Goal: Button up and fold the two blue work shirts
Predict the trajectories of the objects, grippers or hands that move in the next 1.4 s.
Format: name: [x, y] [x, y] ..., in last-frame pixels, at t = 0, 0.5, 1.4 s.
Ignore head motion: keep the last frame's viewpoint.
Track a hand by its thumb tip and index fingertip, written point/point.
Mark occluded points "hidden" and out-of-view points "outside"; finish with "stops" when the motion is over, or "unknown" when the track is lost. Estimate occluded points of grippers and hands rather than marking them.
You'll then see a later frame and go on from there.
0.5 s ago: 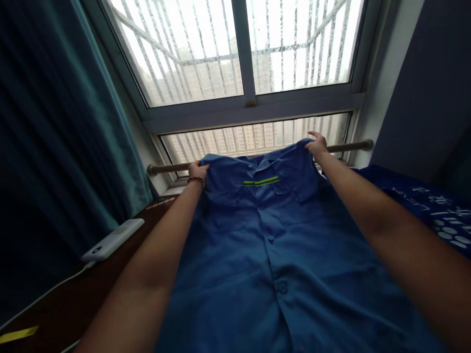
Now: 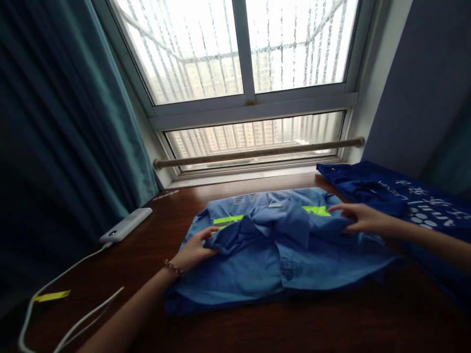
left hand: [220, 244]/[222, 227] [187, 257]/[193, 251] [183, 299]/[176, 294]
right hand: [343, 226]/[328, 209] [375, 236]/[360, 231] [372, 263]/[367, 244]

